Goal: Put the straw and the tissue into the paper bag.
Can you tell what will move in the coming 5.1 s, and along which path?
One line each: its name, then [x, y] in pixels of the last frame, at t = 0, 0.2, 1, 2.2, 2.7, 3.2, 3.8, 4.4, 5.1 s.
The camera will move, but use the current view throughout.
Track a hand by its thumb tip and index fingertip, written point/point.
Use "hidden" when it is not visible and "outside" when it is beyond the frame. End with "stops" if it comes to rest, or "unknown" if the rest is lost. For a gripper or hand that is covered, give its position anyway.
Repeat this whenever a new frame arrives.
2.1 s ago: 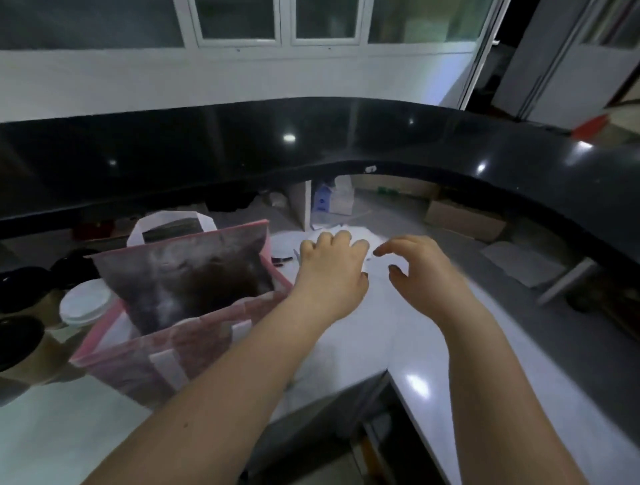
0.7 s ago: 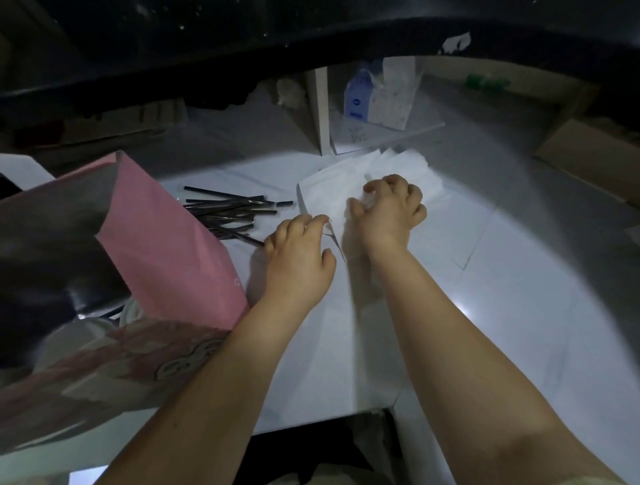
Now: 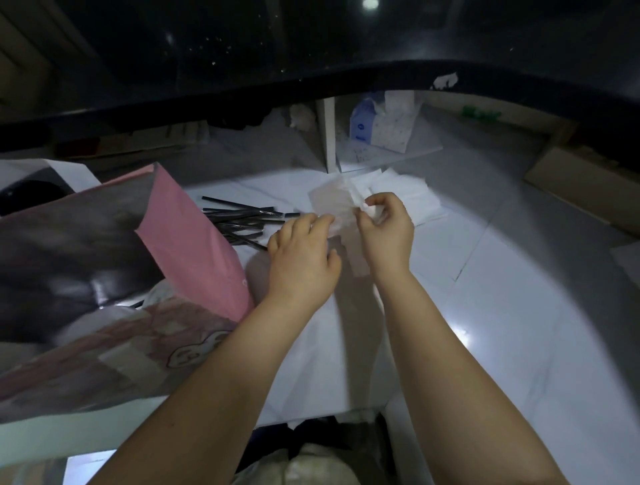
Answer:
white tissue: [345, 210] [364, 227] [148, 198] [126, 258] [126, 258] [126, 258] [126, 258] hidden hidden
pink cat-print bag: [120, 295] [120, 295] [120, 295] [103, 336] [127, 325] [166, 320] [172, 328] [181, 320] [181, 326]
left hand: [329, 250]/[328, 215] [334, 242]/[334, 201] [71, 251]/[50, 200] outside outside [5, 347]/outside [2, 358]/outside [35, 311]/outside [36, 319]/[15, 300]
right hand: [362, 210]/[364, 204] [382, 217]/[391, 202] [130, 159]/[128, 127] [39, 210]/outside [139, 325]/[132, 267] [183, 334]/[212, 324] [195, 318]/[206, 316] [197, 285]/[224, 274] [192, 289]/[186, 271]

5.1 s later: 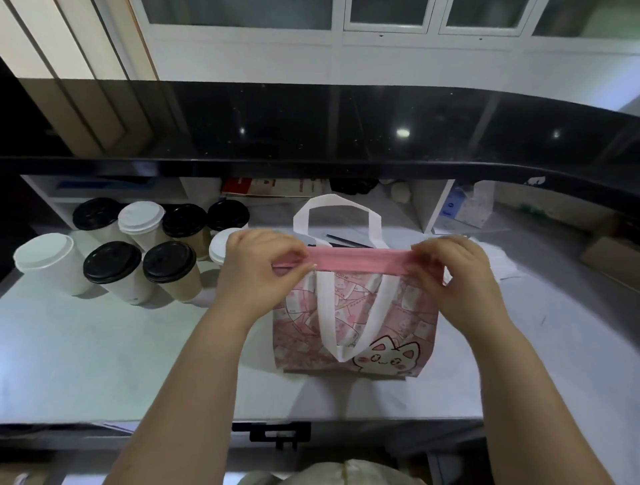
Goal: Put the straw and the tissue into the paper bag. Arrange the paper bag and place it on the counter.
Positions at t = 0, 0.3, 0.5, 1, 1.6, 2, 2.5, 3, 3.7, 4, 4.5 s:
pink cat-print bag: [355, 310] [358, 315] [357, 319] [353, 321] [354, 310] [352, 307] [368, 292] [441, 325] hidden hidden hidden
left hand: [317, 267]/[307, 252] [345, 265]/[361, 261] [346, 266]/[350, 268] [304, 266]/[308, 264] [267, 272]/[279, 258] [274, 330]/[283, 322] [318, 317]/[319, 320] [356, 347]/[362, 317] outside unknown
right hand: [410, 268]/[413, 253] [365, 274]/[363, 263] [370, 279]/[369, 274] [405, 276]/[398, 274] [427, 267]/[418, 249] [395, 356]/[409, 309] [423, 334]/[434, 299] [504, 411]/[538, 392] unknown

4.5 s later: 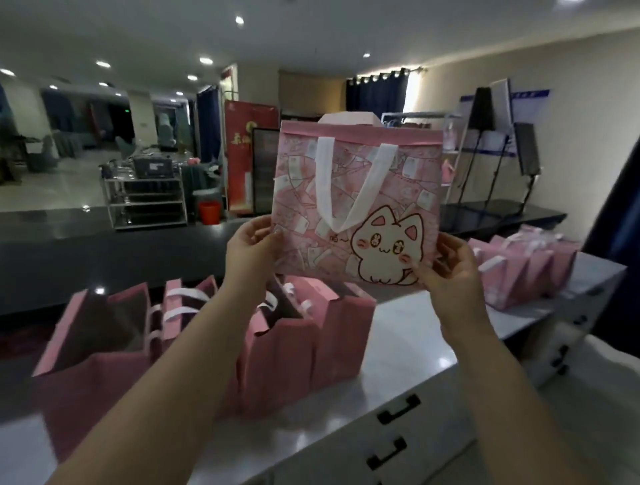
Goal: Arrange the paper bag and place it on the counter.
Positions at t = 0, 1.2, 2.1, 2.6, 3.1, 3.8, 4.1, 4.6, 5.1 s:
pink cat-print bag: [355, 203] [406, 176] [397, 205] [385, 212] [376, 208] [372, 204] [382, 197] [382, 197] hidden
left hand: [282, 232]/[278, 220] [378, 192]/[380, 190] [380, 220]/[362, 210] [380, 232]/[375, 229] [364, 234]/[365, 232] [355, 228]/[354, 226] [351, 214]/[343, 206] [302, 275]/[287, 270] [161, 399]/[124, 386]
right hand: [408, 260]/[434, 236] [425, 204]/[430, 188] [394, 221]/[401, 210] [392, 234]/[387, 221] [386, 231]/[384, 226] [379, 224]/[377, 212] [365, 210]/[361, 200] [321, 257]/[309, 242] [225, 353]/[191, 338]

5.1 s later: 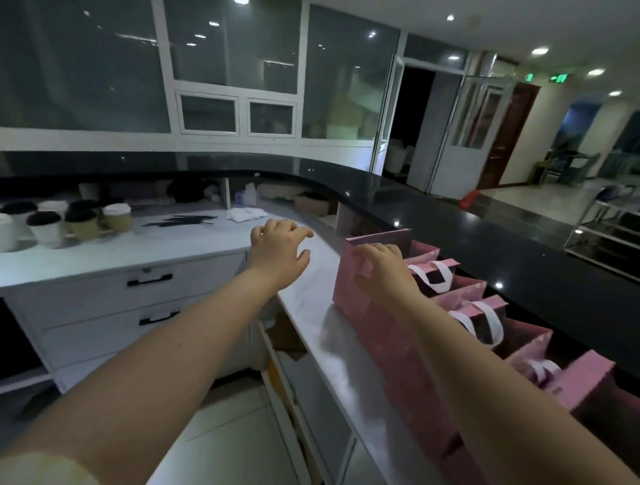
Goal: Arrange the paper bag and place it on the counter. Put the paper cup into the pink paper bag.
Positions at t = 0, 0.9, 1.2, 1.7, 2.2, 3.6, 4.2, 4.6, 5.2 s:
pink cat-print bag: [362, 270] [382, 268] [374, 280] [336, 258] [227, 237] [185, 237] stops
white paper cup with white lid: [5, 232] [5, 232] [5, 232] [5, 232] [5, 232] [5, 232] [5, 232] outside [0, 213]
left hand: [306, 248]/[308, 231] [382, 261]/[380, 254] [370, 259]/[366, 257] [301, 215]/[300, 215] [181, 194]/[181, 195] [96, 188]/[95, 183] [10, 216]/[7, 207] outside outside
right hand: [356, 277]/[352, 250] [417, 240]/[412, 232] [423, 251]/[417, 245] [361, 215]/[356, 212] [238, 194]/[236, 192] [131, 178]/[124, 172] [40, 209]/[34, 201] outside outside

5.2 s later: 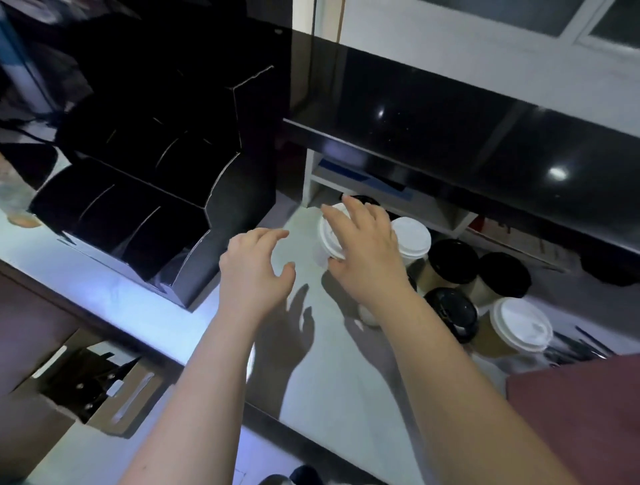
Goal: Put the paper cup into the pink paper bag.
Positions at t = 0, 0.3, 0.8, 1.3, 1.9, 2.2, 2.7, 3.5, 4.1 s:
pink cat-print bag: [585, 420] [585, 420] [585, 420] [585, 420] [604, 434] [613, 438] [624, 440] [634, 454] outside
white paper cup with white lid: [337, 235] [500, 208] outside outside outside [616, 438] [624, 452] [604, 446] outside
left hand: [289, 263]/[283, 232] [429, 250]/[432, 213] outside outside outside outside outside outside outside
right hand: [333, 255]/[327, 205] [511, 233]/[546, 152] outside outside outside outside outside [608, 465]/[597, 400] outside

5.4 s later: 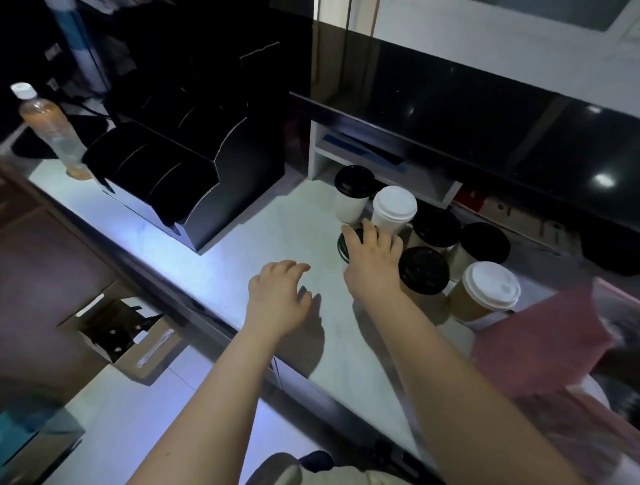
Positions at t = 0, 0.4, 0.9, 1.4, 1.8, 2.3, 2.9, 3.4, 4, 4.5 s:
pink cat-print bag: [565, 375] [565, 375] [565, 375] [565, 375] [588, 427] [619, 433] [633, 434] outside outside outside
white paper cup with black lid: [353, 246] [353, 244] [599, 221] outside outside outside outside outside [630, 440] outside
left hand: [306, 289]/[306, 265] [304, 262]/[301, 231] [505, 209]/[522, 161] outside outside outside outside outside outside outside
right hand: [358, 265]/[350, 222] [350, 262]/[348, 217] [577, 246]/outside outside outside outside outside [611, 436]/outside [598, 434]/[630, 395] outside

